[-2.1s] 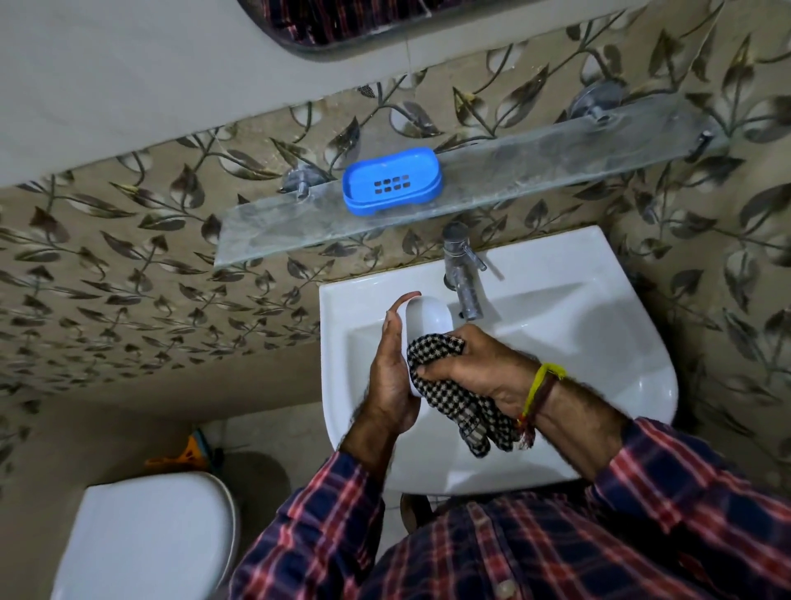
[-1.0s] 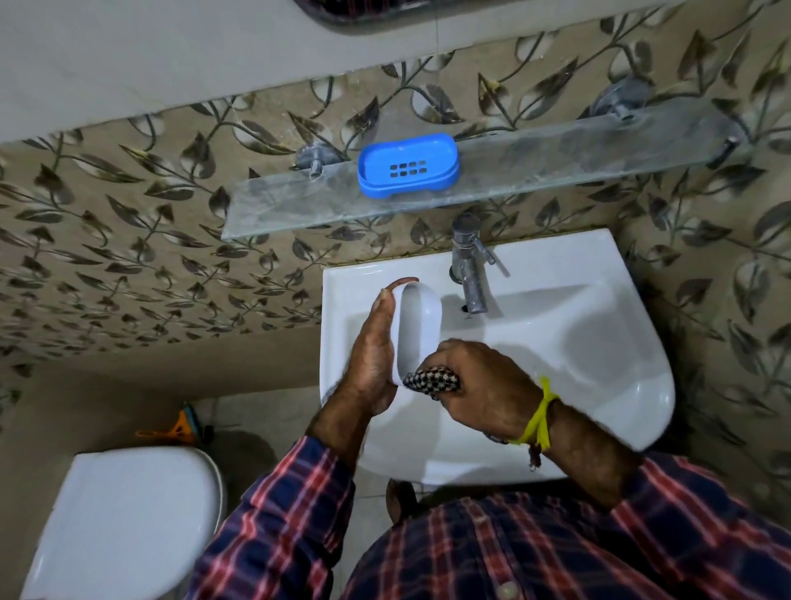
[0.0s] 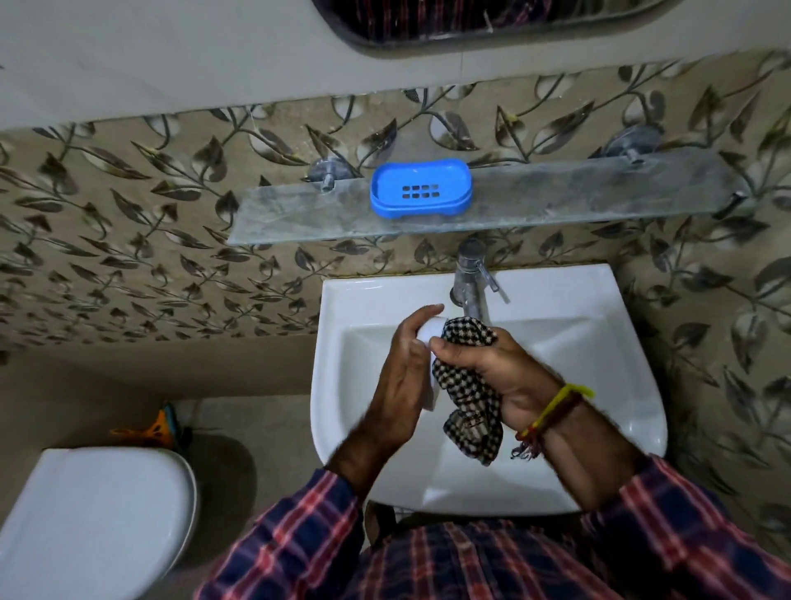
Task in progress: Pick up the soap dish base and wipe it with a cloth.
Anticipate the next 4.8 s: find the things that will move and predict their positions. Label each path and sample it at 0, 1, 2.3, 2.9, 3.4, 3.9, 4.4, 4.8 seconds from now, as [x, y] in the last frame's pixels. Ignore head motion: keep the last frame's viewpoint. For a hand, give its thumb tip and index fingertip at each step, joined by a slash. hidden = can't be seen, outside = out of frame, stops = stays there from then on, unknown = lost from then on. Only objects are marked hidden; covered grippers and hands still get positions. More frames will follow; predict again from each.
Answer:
white soap dish lid: [429, 359] [419, 350] [428, 349] [410, 360] [406, 359] [408, 352] [415, 370] [407, 367]
black and white checkered cloth: [470, 390] [456, 393] [474, 390] [452, 413] [448, 406] [445, 391] [426, 368] [424, 389]
left hand: [419, 336]/[439, 310] [406, 290]/[441, 304] [407, 317]/[404, 279] [391, 322]/[426, 317] [388, 308]/[426, 320] [355, 293]/[420, 311] [374, 323]/[443, 334] [358, 318]/[421, 331]
right hand: [429, 347]/[431, 344] [420, 363]/[422, 358] [435, 346]/[444, 349] [412, 373]/[410, 370] [407, 384]/[409, 376] [425, 394]/[423, 391] [408, 368]/[404, 358] [419, 393]/[400, 381]

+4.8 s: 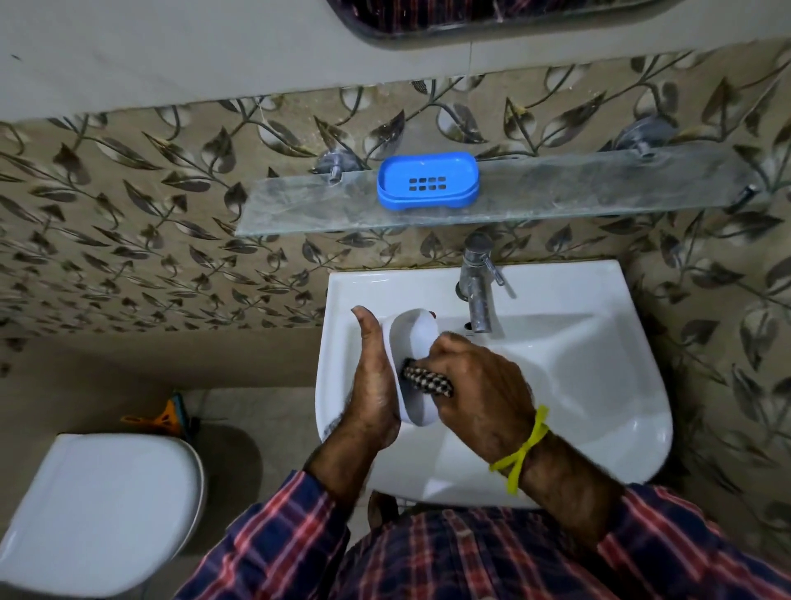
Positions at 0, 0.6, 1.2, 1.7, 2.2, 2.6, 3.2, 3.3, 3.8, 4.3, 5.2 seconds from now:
white soap dish lid: [412, 359] [429, 356] [422, 362] [427, 365] [422, 342] [414, 334] [398, 355] [391, 344] [389, 359] [403, 355] [382, 347]
black and white checkered cloth: [428, 380] [435, 384] [429, 344] [430, 343] [432, 367] [469, 375] [423, 364] [423, 384] [421, 360] [437, 335] [421, 363]
left hand: [363, 308]/[426, 324] [388, 306]/[437, 322] [380, 297]/[455, 321] [407, 299]/[447, 318] [406, 286]/[418, 299] [434, 318]/[416, 303] [410, 350]/[417, 343] [395, 342]/[405, 330] [384, 342]/[391, 334] [398, 335]/[400, 326] [380, 336]/[390, 322]
right hand: [423, 383]/[404, 372] [447, 386]/[430, 382] [432, 355]/[423, 340] [432, 352]/[427, 338] [440, 372]/[422, 359] [468, 378]/[441, 365] [444, 362]/[405, 330] [445, 375]/[399, 343] [429, 358]/[396, 328] [425, 333]/[421, 299] [432, 362]/[400, 328]

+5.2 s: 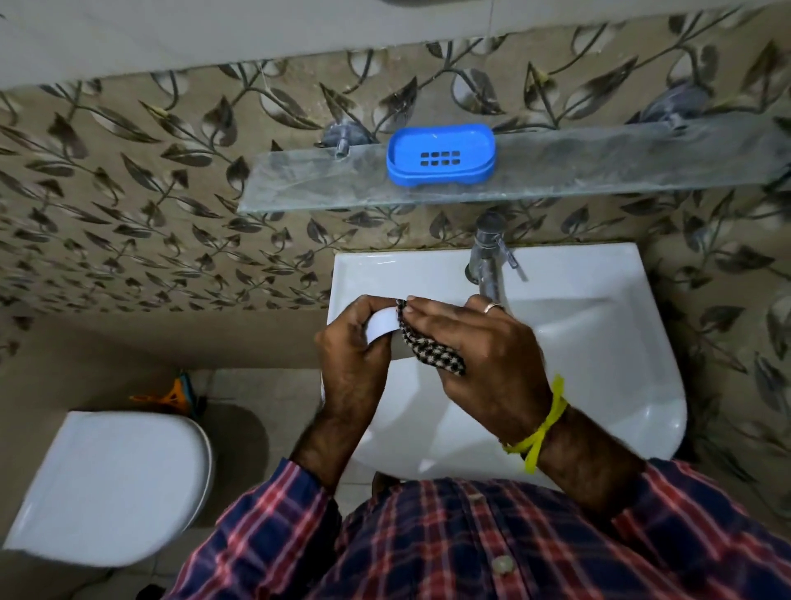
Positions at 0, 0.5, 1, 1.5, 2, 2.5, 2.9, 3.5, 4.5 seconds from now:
white soap dish lid: [391, 330] [380, 342] [382, 347] [369, 349] [384, 362] [391, 351] [397, 341] [416, 337] [387, 323]
black and white checkered cloth: [431, 348] [422, 351] [414, 386] [400, 379] [415, 353] [409, 366] [426, 335] [447, 319] [436, 333]
left hand: [389, 319]/[399, 305] [379, 336]/[384, 319] [391, 351]/[399, 344] [381, 353]/[382, 343] [379, 353]/[382, 343] [396, 338]/[398, 335] [389, 333]/[397, 320] [412, 315]/[409, 315] [383, 311]/[374, 313]
right hand: [443, 347]/[411, 311] [431, 347]/[408, 312] [437, 366]/[402, 336] [429, 369]/[391, 335] [433, 353]/[400, 315] [439, 359]/[399, 323] [436, 334]/[411, 295] [448, 314]/[438, 283] [439, 330]/[418, 291]

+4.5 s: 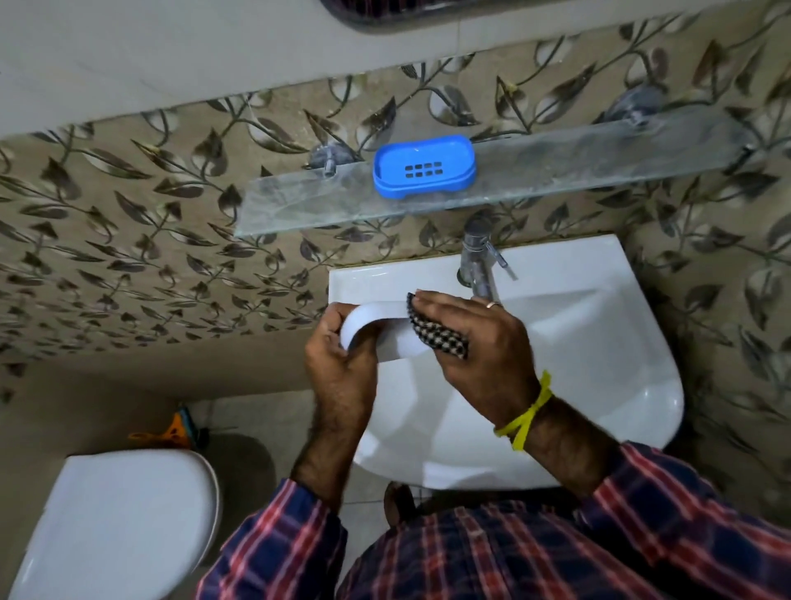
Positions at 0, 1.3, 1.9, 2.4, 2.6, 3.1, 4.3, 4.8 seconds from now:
white soap dish lid: [388, 329] [426, 339] [414, 325] [414, 308] [407, 300] [412, 317] [401, 327] [390, 318]
black and white checkered cloth: [436, 334] [433, 307] [427, 325] [444, 359] [436, 366] [427, 351] [432, 373] [433, 403]
left hand: [384, 318]/[375, 320] [398, 300]/[427, 284] [378, 294]/[419, 279] [362, 283]/[416, 277] [359, 279]/[414, 276] [365, 296]/[417, 292] [357, 296]/[407, 291] [352, 285]/[381, 289]
right hand: [439, 331]/[416, 296] [440, 313]/[420, 282] [456, 328]/[428, 299] [472, 354]/[438, 328] [464, 361]/[428, 335] [456, 338]/[422, 315] [467, 372]/[431, 333] [469, 384]/[426, 368]

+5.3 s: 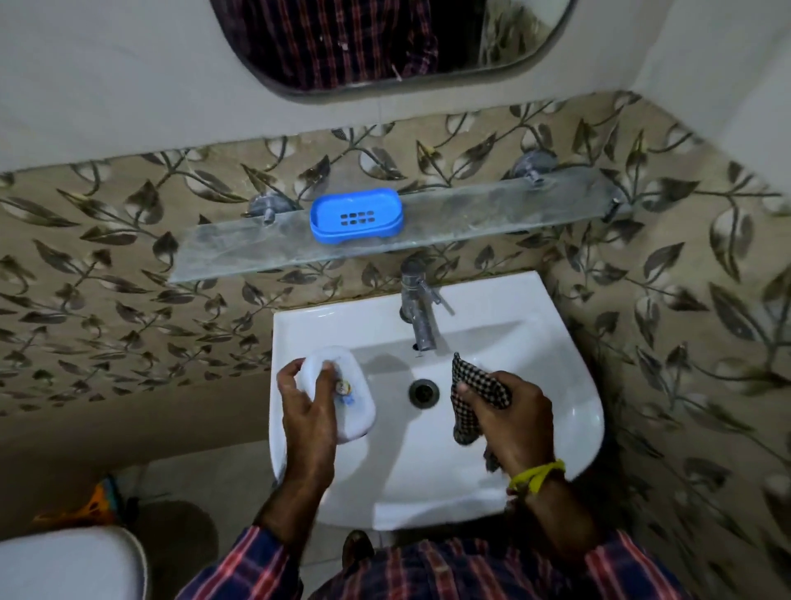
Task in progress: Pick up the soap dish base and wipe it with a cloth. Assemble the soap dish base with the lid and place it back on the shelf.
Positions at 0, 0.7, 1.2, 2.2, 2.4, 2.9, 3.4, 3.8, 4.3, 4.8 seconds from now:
white soap dish lid: [339, 393] [335, 392] [319, 397] [307, 343] [329, 324] [307, 251] [285, 217] [338, 228] [386, 247] [393, 264]
blue slotted soap dish base: [356, 215] [356, 215] [356, 215] [356, 215] [356, 215] [356, 215] [371, 211] [411, 233] [415, 259] [413, 267]
black and white checkered cloth: [476, 396] [421, 380] [383, 388] [322, 304] stops
left hand: [324, 363]/[311, 359] [312, 359]/[358, 361] [341, 400]/[299, 363] [328, 359]/[288, 315] [350, 346]/[311, 294] [330, 286]/[280, 219] [318, 250]/[259, 176] [332, 201]/[321, 157] [385, 214]/[381, 175] [388, 232]/[382, 201]
right hand: [460, 383]/[476, 396] [426, 351]/[440, 357] [419, 360]/[430, 364] [364, 312]/[371, 297] [374, 294]/[382, 300] [373, 251]/[379, 185] [379, 235]/[389, 173] [414, 190]/[410, 161] [410, 213]/[412, 194] [411, 226]/[407, 215]

